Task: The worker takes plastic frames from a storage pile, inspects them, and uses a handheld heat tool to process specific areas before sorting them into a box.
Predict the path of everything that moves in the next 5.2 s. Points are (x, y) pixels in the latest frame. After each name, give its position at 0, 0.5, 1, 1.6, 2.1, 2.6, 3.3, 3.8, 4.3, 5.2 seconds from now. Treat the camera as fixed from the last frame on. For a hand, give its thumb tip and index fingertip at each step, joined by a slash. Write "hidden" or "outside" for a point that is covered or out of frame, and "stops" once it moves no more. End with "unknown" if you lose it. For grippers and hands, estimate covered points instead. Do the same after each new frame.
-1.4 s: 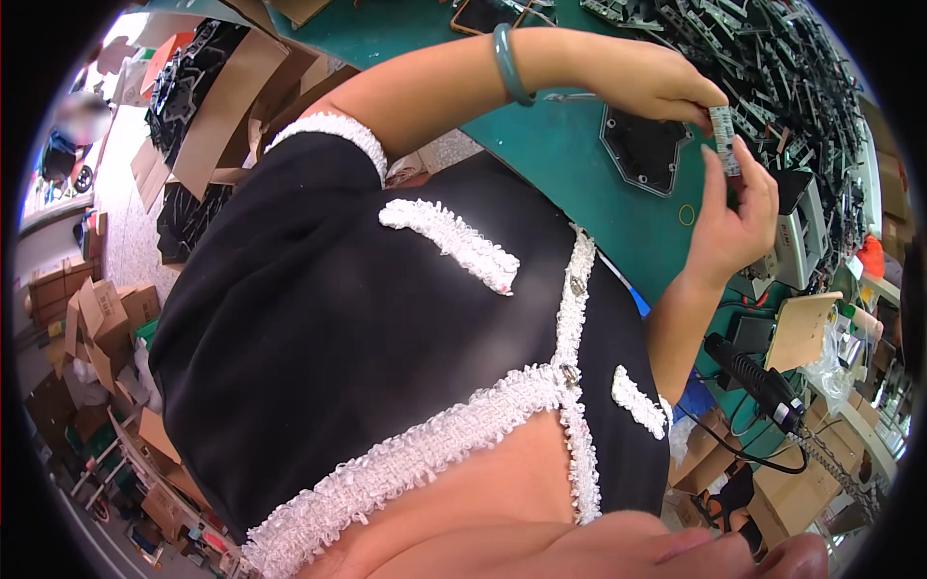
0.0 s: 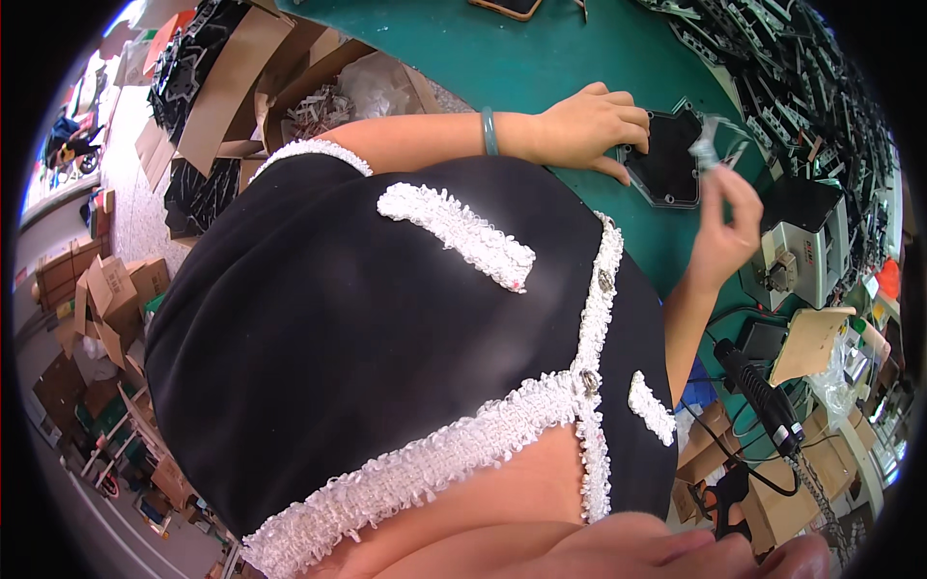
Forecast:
black plastic housing plate: (665, 155) (668, 152) (666, 152) (672, 149) (670, 151) (668, 156) (687, 184) stops
small white circuit strip with wires: (705, 153) (638, 172) (636, 174) (642, 182) (644, 189) (645, 190) (662, 219) stops
black electric screwdriver: (759, 395) (759, 395) (759, 395) (759, 395) (759, 395) (759, 395) (837, 347) (785, 317) (774, 283) (790, 306)
left hand: (623, 179)/(637, 152) (623, 180)/(639, 152) (622, 180)/(635, 152) (633, 191)/(650, 180) (628, 190)/(645, 186) (620, 187)/(645, 185) (648, 217)/(660, 214) stops
right hand: (707, 183)/(717, 177) (644, 192)/(649, 184) (647, 192)/(648, 184) (650, 191)/(669, 172) (650, 202)/(676, 182) (769, 416)/(770, 425) (857, 356)/(864, 338) (793, 392)/(816, 270) (787, 359)/(795, 237) (783, 394)/(802, 276)

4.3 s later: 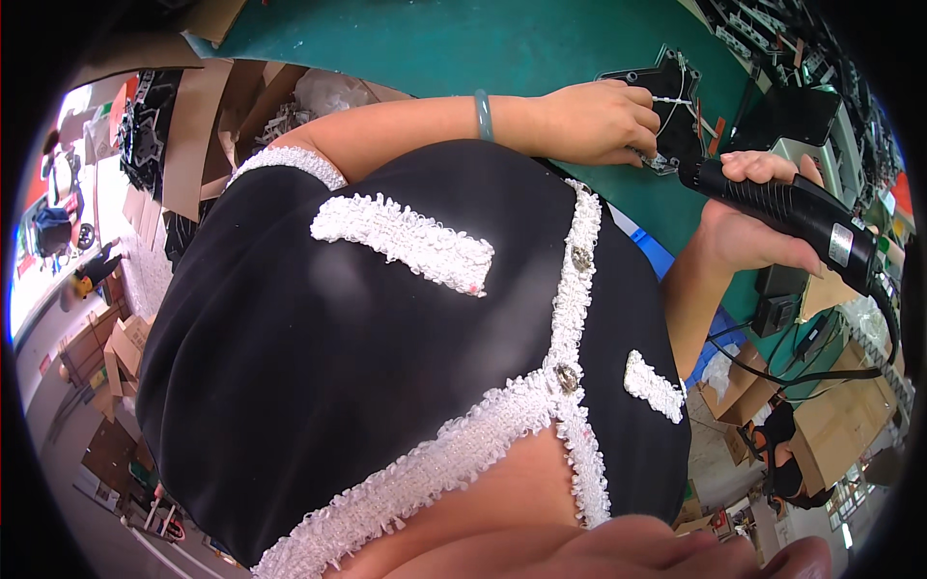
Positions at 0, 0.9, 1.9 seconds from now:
black electric screwdriver: (782, 213) (813, 239) (814, 252)
left hand: (634, 163)/(649, 157) (628, 161)/(647, 156) (676, 176)/(683, 160)
right hand: (813, 300)/(800, 153) (814, 341)/(816, 198) (838, 356)/(865, 211)

